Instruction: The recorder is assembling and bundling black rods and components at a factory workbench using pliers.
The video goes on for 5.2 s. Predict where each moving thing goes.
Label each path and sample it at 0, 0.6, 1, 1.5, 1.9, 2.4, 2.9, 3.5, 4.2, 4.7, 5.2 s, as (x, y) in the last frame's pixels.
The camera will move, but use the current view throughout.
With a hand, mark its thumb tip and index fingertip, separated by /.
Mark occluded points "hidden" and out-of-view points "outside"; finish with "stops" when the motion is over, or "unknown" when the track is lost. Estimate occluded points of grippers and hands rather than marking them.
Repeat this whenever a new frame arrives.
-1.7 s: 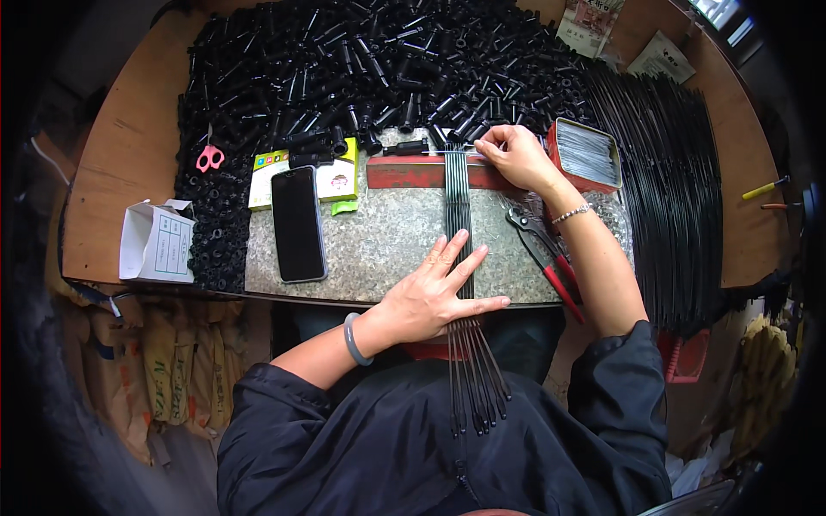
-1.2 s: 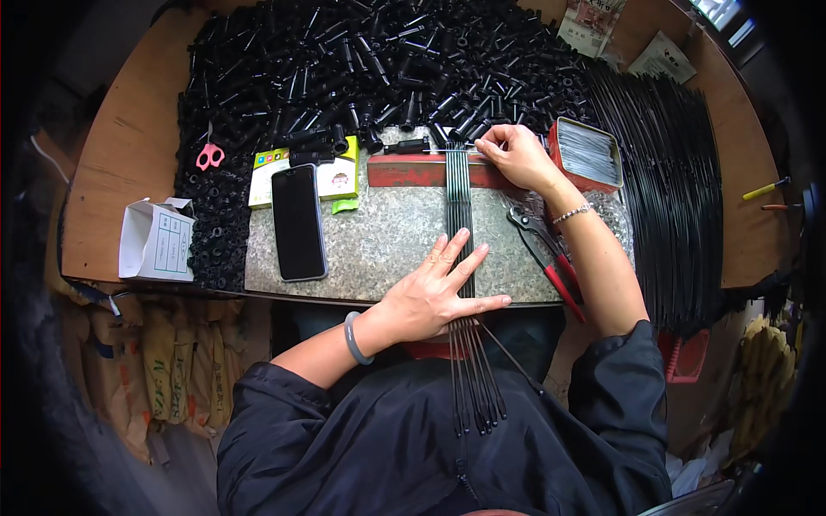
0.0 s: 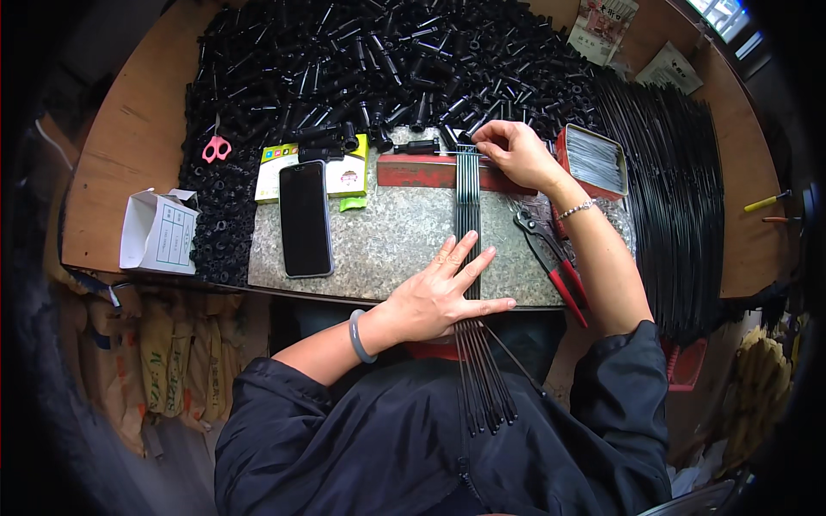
bundle of thin black rods: (469, 264) (468, 264) (466, 263) (470, 264) (469, 262) (480, 296) (487, 296) (486, 297) (486, 285) (452, 248) (425, 243)
thin silver wire pin: (470, 146) (468, 145) (466, 146) (464, 145) (464, 151) (489, 189) (499, 198) (498, 201) (494, 191) hidden hidden
thin silver wire pin: hidden hidden hidden hidden hidden hidden (562, 383) (540, 392) (521, 364) hidden hidden
left hand: (462, 302)/(516, 301) (466, 306)/(515, 299) (462, 305)/(516, 302) (461, 302)/(515, 300) (490, 366)/(526, 318) (526, 371)/(553, 344) (523, 372)/(542, 346) (519, 388)/(537, 360) (515, 382)/(528, 353) (432, 315)/(484, 252) (423, 247)/(463, 233)
right hand: (481, 145)/(480, 146) (482, 144)/(478, 140) (485, 144)/(481, 140) (478, 135)/(474, 121) (587, 160)/(591, 157) (614, 272)/(617, 266) (586, 383)/(599, 383) (568, 392)/(577, 390) (528, 462)/(580, 389) (683, 485)/(750, 351) unknown

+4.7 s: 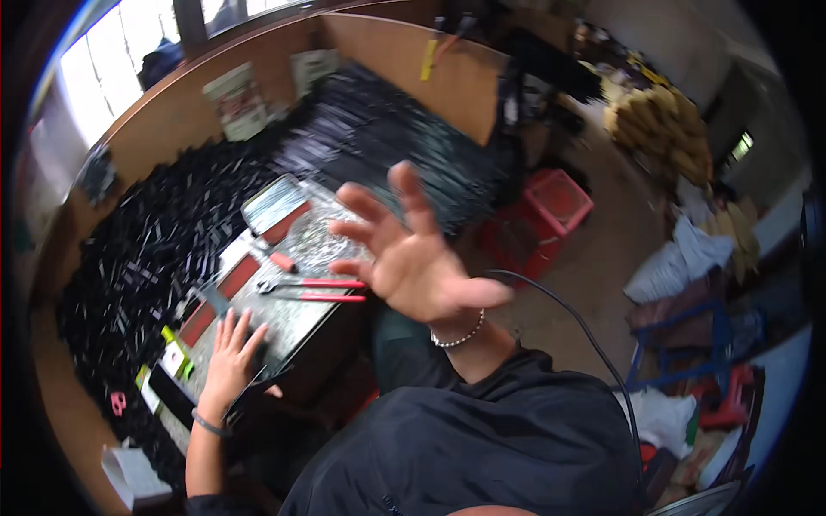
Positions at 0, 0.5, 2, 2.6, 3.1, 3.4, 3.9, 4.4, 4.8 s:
bundle of thin black rods: (245, 342) (241, 353) (245, 337) (254, 328) (261, 337) (257, 337) (334, 344) (334, 379) (325, 380)
thin silver wire pin: hidden hidden hidden (282, 372) (284, 376) (279, 379) (434, 260) (480, 272) hidden
left hand: (281, 389)/(264, 326) (245, 357)/(254, 327) (272, 379)/(252, 326) (280, 375)/(267, 321) (285, 377)/(271, 320) (279, 366)/(270, 319) (291, 345)/(264, 308) (259, 435)/(260, 435) (252, 399)/(244, 380)
right hand: (516, 299)/(403, 162) (675, 243)/(655, 151) (645, 212)/(623, 156) (507, 438)/(533, 396) (324, 382)/(298, 322) (276, 396)/(264, 361) (333, 330)/(333, 328) (408, 423)/(360, 419) (263, 401)/(260, 395)

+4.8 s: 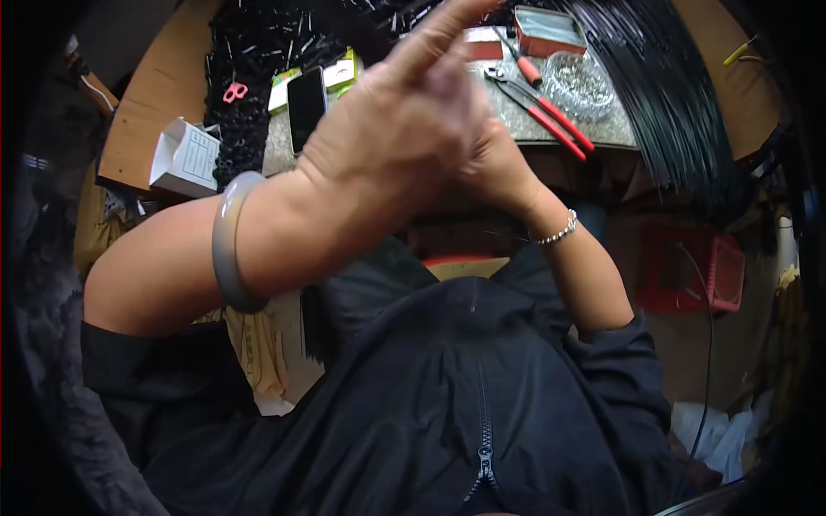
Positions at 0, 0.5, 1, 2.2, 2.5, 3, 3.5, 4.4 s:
bundle of thin black rods: (498, 192) (476, 191) (476, 227) (476, 260) (482, 249) (486, 251) (476, 271) (461, 285)
black plastic flanged tube: hidden hidden hidden hidden hidden hidden (398, 53) (394, 156)
short black plastic cap piece: hidden hidden hidden hidden hidden hidden (426, 59) (426, 159)
left hand: (437, 126)/(448, 101) (447, 69)/(472, 26) (463, 402)/(579, 236) (407, 33)/(393, 32) (401, 23)/(391, 18) (459, 22)/(455, 22) (425, 50)/(436, 60) (417, 154)/(432, 158)
right hand: (424, 154)/(425, 147) (447, 227)/(439, 221) (470, 177)/(449, 199) (472, 175)/(470, 186) (476, 172)/(472, 184) (478, 175)/(475, 186) (477, 182)/(474, 191) (465, 194)/(456, 198)

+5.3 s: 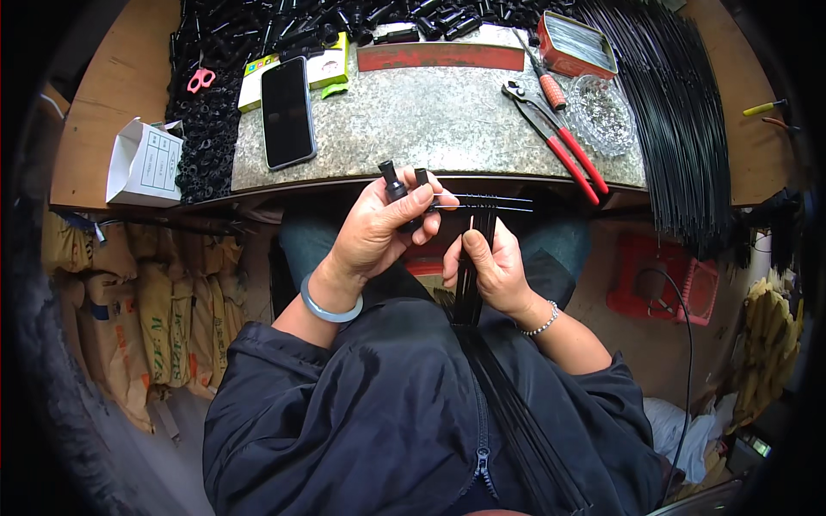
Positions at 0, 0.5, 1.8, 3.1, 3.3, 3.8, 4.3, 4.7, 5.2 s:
black plastic flanged tube: (394, 183) (387, 184) (420, 233) (374, 203) (392, 176) (405, 175) (409, 178) (411, 181) (391, 208)
short black plastic cap piece: (425, 184) (418, 185) (436, 222) (394, 200) (421, 176) (444, 177) (454, 176) (459, 180) (456, 192)
left hand: (423, 181)/(441, 190) (417, 189)/(434, 192) (455, 233)/(453, 231) (412, 199)/(433, 180) (425, 180)/(441, 175) (445, 177)/(459, 189) (449, 181)/(465, 184) (452, 183)/(469, 189) (432, 214)/(457, 189)

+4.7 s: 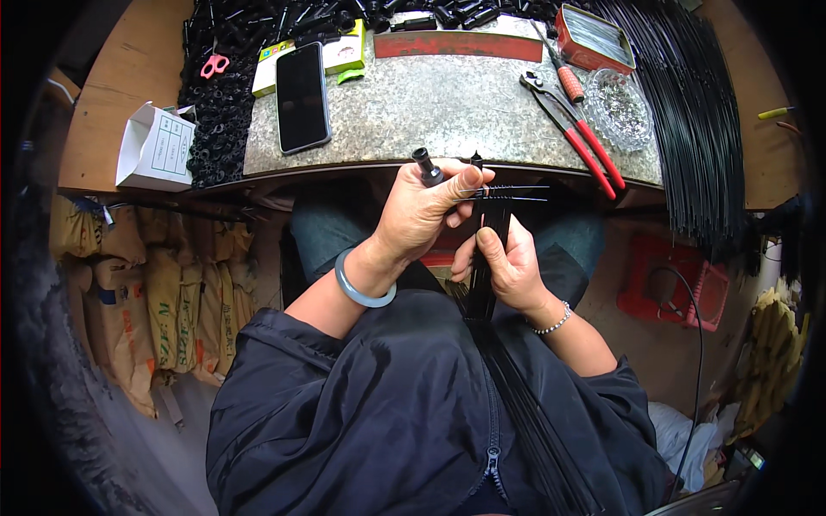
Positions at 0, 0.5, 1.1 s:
black plastic flanged tube: (427, 166) (406, 193) (406, 192)
short black plastic cap piece: (476, 168) (473, 179) (463, 188)
left hand: (470, 170)/(486, 178) (449, 200)/(474, 176) (465, 211)/(472, 187)

